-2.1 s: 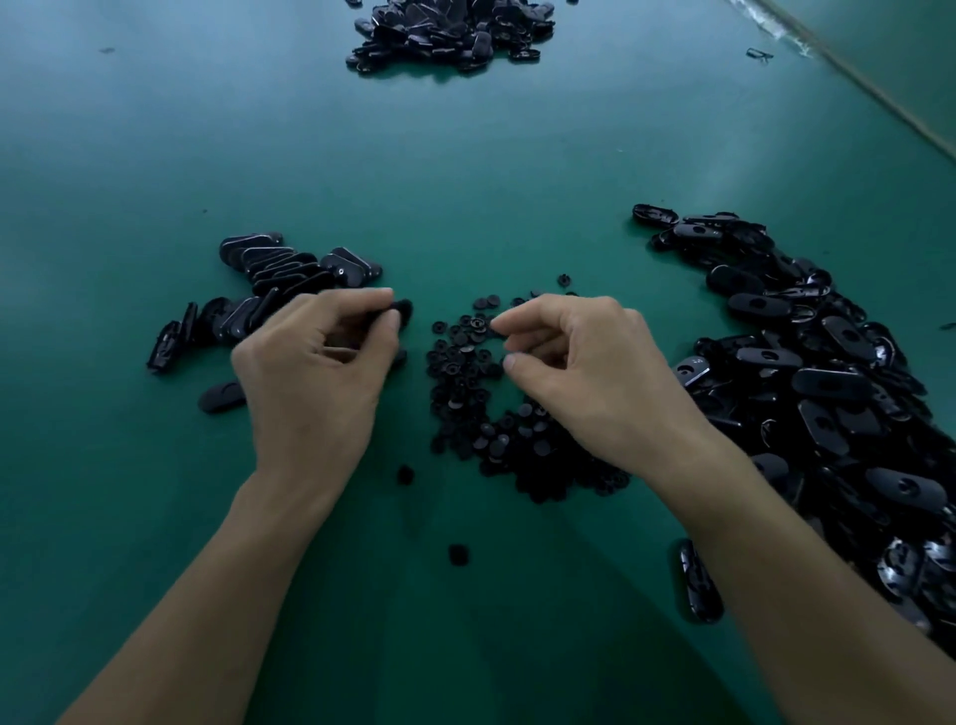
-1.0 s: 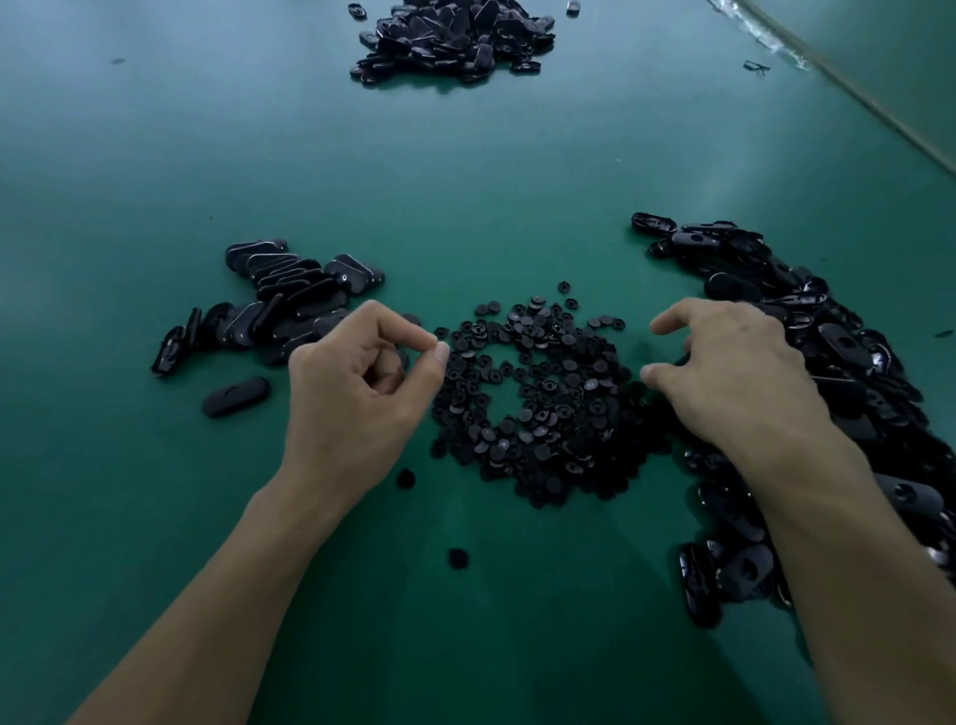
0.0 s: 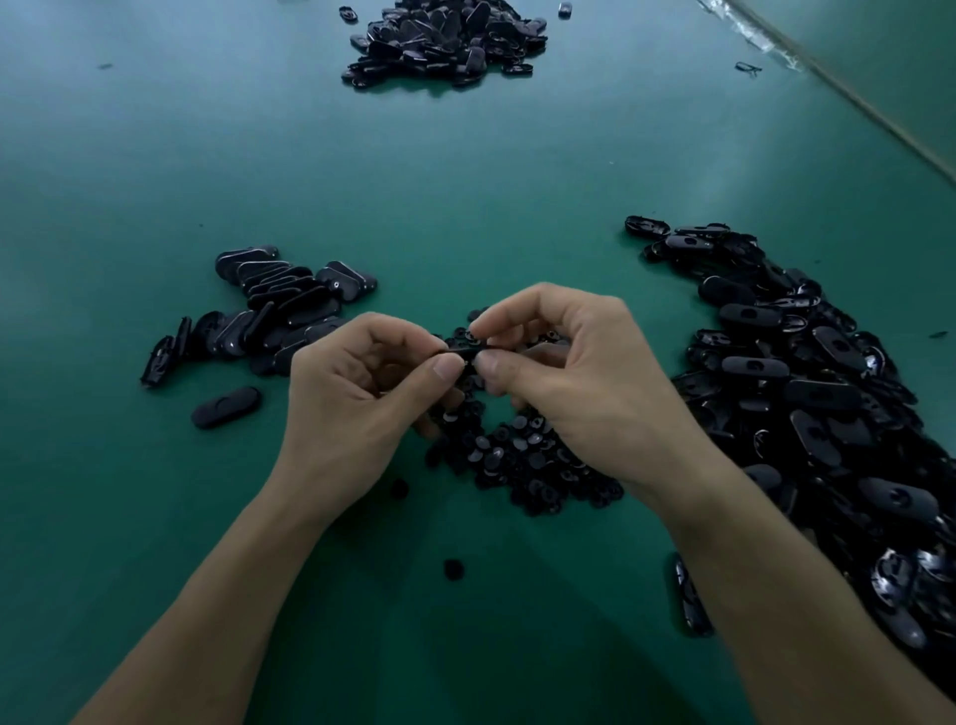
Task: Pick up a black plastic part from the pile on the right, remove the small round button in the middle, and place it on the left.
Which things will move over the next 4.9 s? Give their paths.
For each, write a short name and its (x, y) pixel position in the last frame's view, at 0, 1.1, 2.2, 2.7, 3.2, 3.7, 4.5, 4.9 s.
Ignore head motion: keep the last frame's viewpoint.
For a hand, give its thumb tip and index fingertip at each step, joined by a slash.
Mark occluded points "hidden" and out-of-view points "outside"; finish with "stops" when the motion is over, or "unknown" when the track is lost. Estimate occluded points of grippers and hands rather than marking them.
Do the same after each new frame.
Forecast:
black oval plastic part: (465, 351) (454, 349) (436, 353) (449, 349) (437, 351) (444, 357) stops
left hand: (460, 348)/(441, 351) (436, 353)/(442, 330) (462, 361)/(439, 328) (440, 348)/(426, 330) (448, 364)/(430, 339) (457, 372)/(437, 350) (464, 375)/(449, 340) (455, 377)/(445, 345)
right hand: (474, 359)/(475, 339) (532, 349)/(523, 344) (504, 354)/(486, 344) (478, 341)/(475, 332) (462, 350)/(449, 345) (464, 354)/(457, 350) (468, 357)/(453, 349) (464, 362)/(454, 360)

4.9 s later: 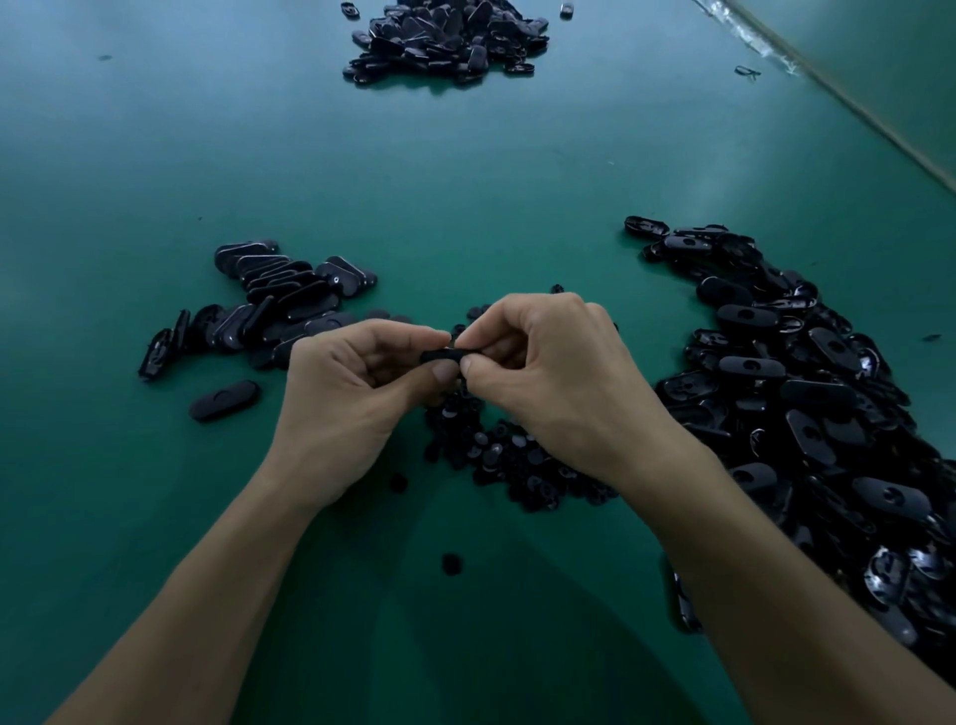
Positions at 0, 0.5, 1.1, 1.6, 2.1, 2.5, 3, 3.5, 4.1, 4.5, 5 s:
black oval plastic part: (448, 356) (452, 358) (385, 329) (328, 320) (310, 315) stops
black oval plastic part: hidden hidden hidden hidden hidden hidden hidden (475, 369) (471, 355) (455, 337) (431, 332)
left hand: (456, 373)/(446, 342) (459, 372)/(447, 345) (392, 322)/(385, 306) (350, 329)/(329, 303) (390, 325)/(380, 343) (388, 329)/(378, 348) (422, 338)/(407, 353) (488, 369)/(479, 347) (462, 353)/(459, 343) (433, 327)/(437, 315) (413, 326)/(417, 314)
right hand: (465, 359)/(455, 357) (476, 359)/(455, 351) (610, 335)/(587, 311) (648, 379)/(631, 348) (652, 365)/(637, 348) (650, 374)/(645, 339) (658, 346)/(618, 315) (490, 387)/(475, 348) (493, 358)/(481, 348) (498, 365)/(491, 345) (469, 397)/(466, 393)

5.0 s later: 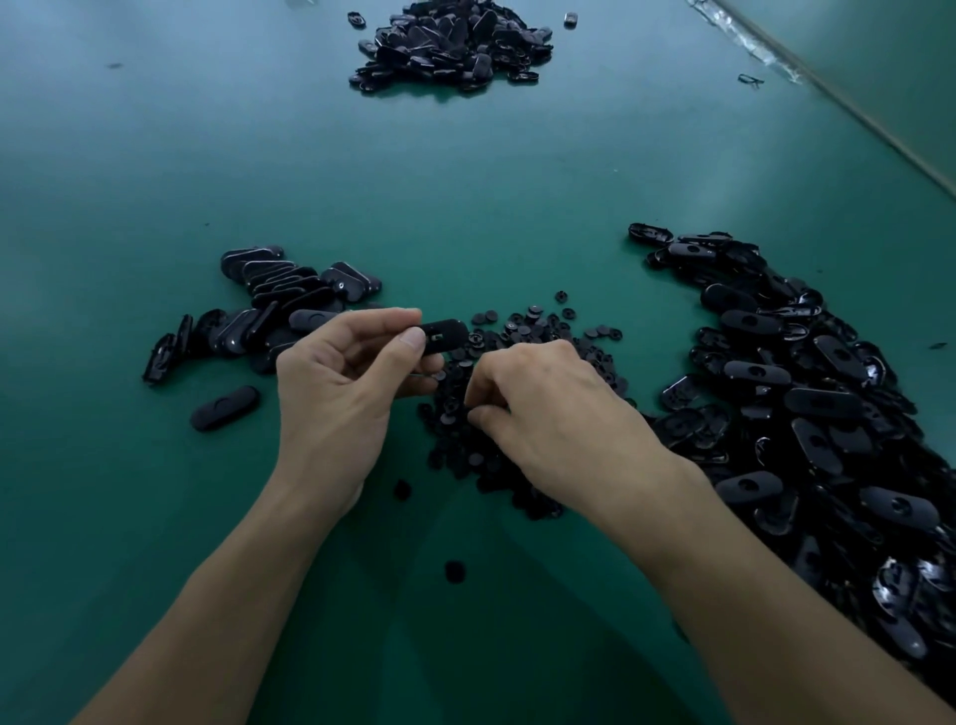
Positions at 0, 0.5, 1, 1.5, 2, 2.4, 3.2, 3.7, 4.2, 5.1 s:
black oval plastic part: (435, 338) (434, 340) (443, 348) (449, 351) (445, 356) (446, 355) (450, 351) (455, 358) (431, 347) (317, 334)
left hand: (417, 332)/(421, 320) (415, 332)/(420, 320) (431, 344)/(432, 330) (454, 362)/(443, 341) (456, 362)/(447, 342) (460, 367)/(452, 345) (453, 361)/(443, 337) (458, 373)/(454, 344) (430, 349)/(425, 328) (353, 318)/(340, 312)
right hand: (472, 402)/(469, 399) (485, 377)/(499, 386) (478, 362)/(461, 347) (462, 354)/(448, 339) (475, 346)/(456, 347) (475, 346)/(454, 350) (469, 355)/(444, 335) (476, 360)/(462, 350) (511, 347)/(486, 325) (671, 383)/(660, 345)

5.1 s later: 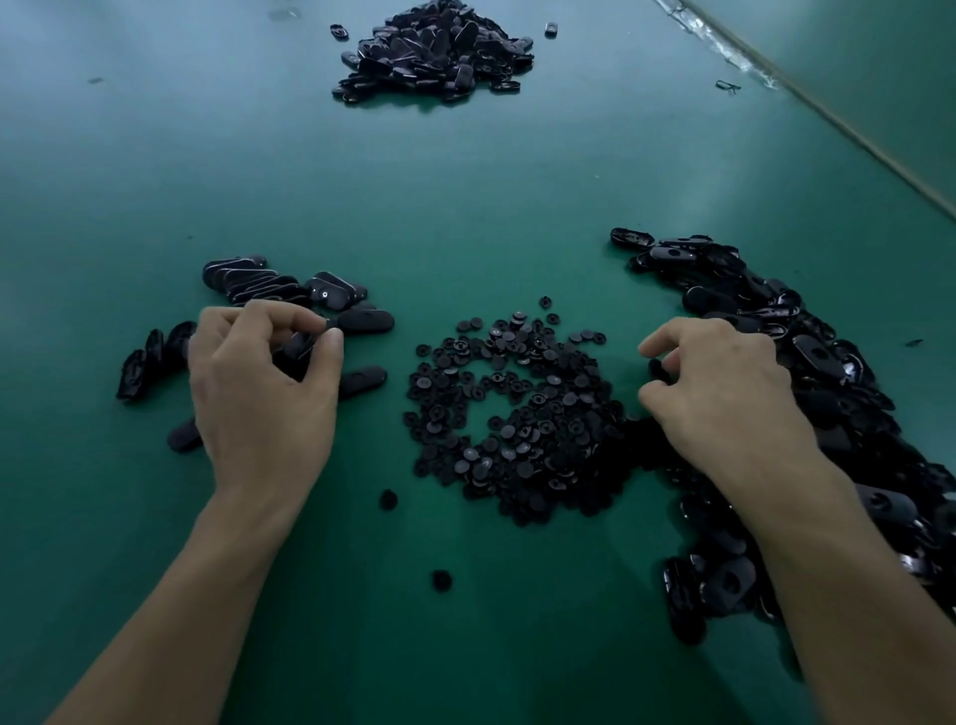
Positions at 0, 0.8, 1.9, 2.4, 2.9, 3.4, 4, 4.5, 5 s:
black oval plastic part: (662, 371) (451, 370) (424, 352) (420, 350) (428, 357) (421, 363) (420, 365) (431, 366) (441, 368)
left hand: (336, 329)/(324, 323) (445, 361)/(443, 357) (412, 348)/(407, 325) (413, 350)/(407, 332) (433, 366)/(423, 348) (437, 372)/(427, 351) (442, 377)/(425, 357) (448, 379)/(424, 349) (445, 382)/(443, 349)
right hand: (655, 385)/(643, 348) (455, 376)/(463, 366) (473, 385)/(472, 384) (483, 355)/(488, 370) (449, 363)/(441, 342) (449, 362)/(432, 356) (457, 360)/(429, 357) (456, 367)/(432, 343) (456, 372)/(448, 366)

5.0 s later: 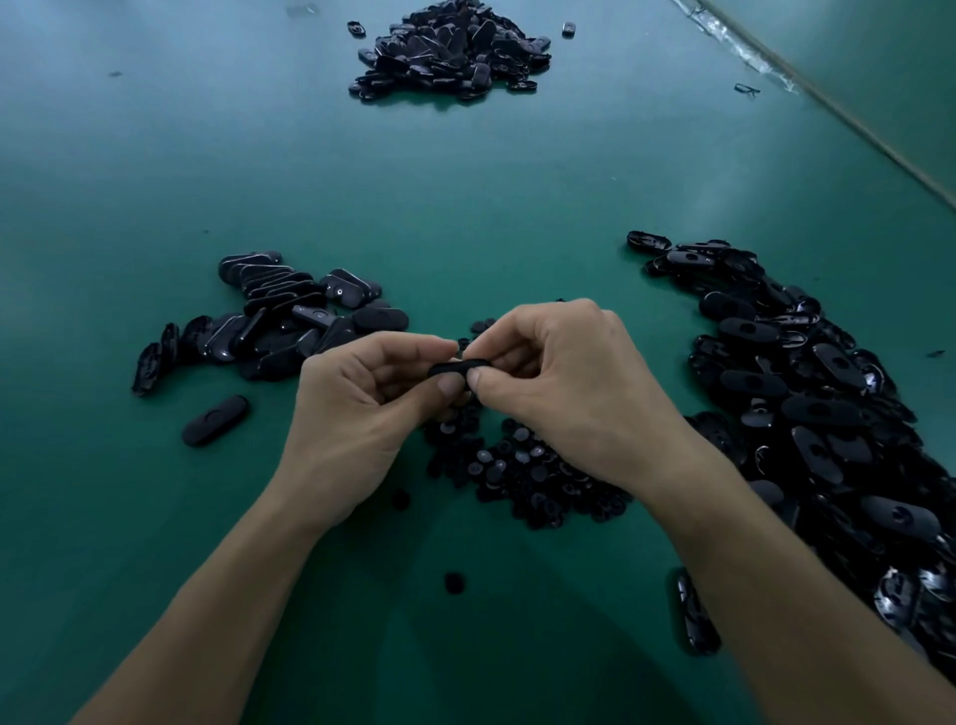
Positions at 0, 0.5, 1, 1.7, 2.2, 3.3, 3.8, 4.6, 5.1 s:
black oval plastic part: (459, 369) (458, 377) (413, 345) (338, 340) hidden (342, 346) (342, 346) hidden hidden
black oval plastic part: hidden hidden hidden hidden hidden (486, 362) (464, 363) (460, 368) (455, 361)
left hand: (460, 383)/(458, 350) (462, 393)/(452, 362) (414, 343)/(407, 332) (345, 333)/(332, 304) (385, 335)/(380, 341) (486, 378)/(472, 358) (470, 373)/(464, 340) (452, 362)/(443, 352) (440, 348)/(441, 334)
right hand: (471, 373)/(463, 367) (475, 381)/(464, 378) (542, 331)/(523, 304) (648, 336)/(640, 306) (657, 338)/(637, 300) (476, 347)/(474, 329) (466, 342)/(464, 345) (461, 358)/(464, 352) (466, 354)/(478, 357)

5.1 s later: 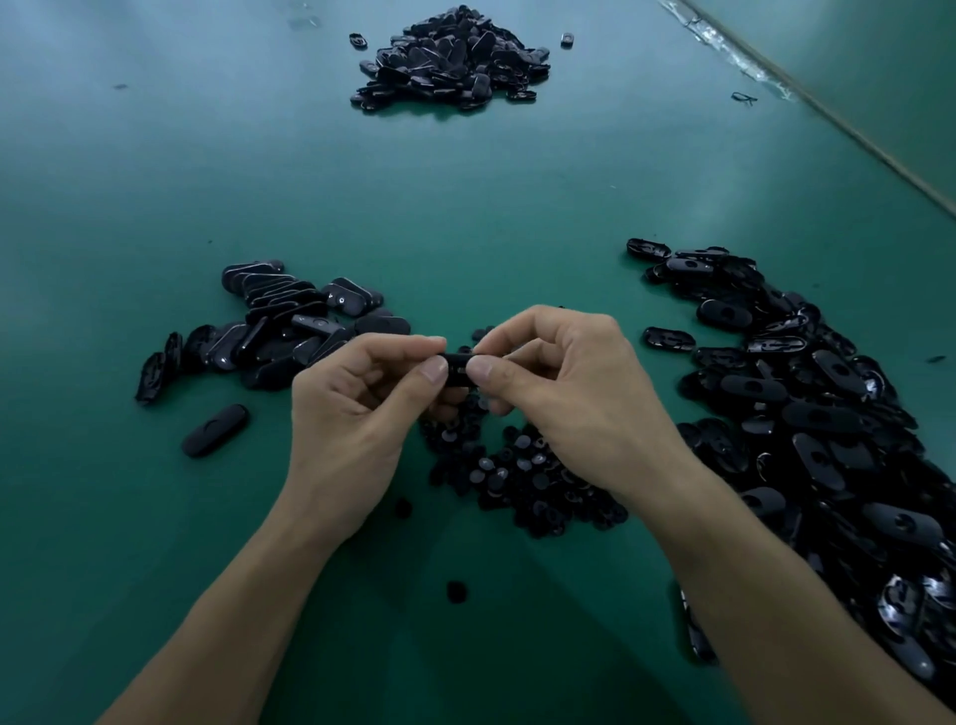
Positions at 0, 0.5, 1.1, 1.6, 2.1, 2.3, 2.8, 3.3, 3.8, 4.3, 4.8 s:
left hand: (442, 357)/(443, 343) (439, 364)/(430, 350) (437, 366)/(427, 350) (443, 370)/(429, 353) (450, 376)/(435, 360) (451, 378)/(437, 363) (455, 381)/(441, 368) (459, 390)/(445, 370) (457, 383)/(438, 362) (467, 391)/(459, 361) (459, 385)/(463, 355)
right hand: (468, 362)/(480, 365) (491, 396)/(489, 384) (521, 322)/(514, 346) (474, 340)/(466, 336) (468, 361)/(446, 346) (462, 366)/(450, 353) (470, 366)/(451, 364) (472, 367)/(451, 364) (469, 370)/(438, 360) (481, 381)/(466, 378) (472, 380)/(462, 374)

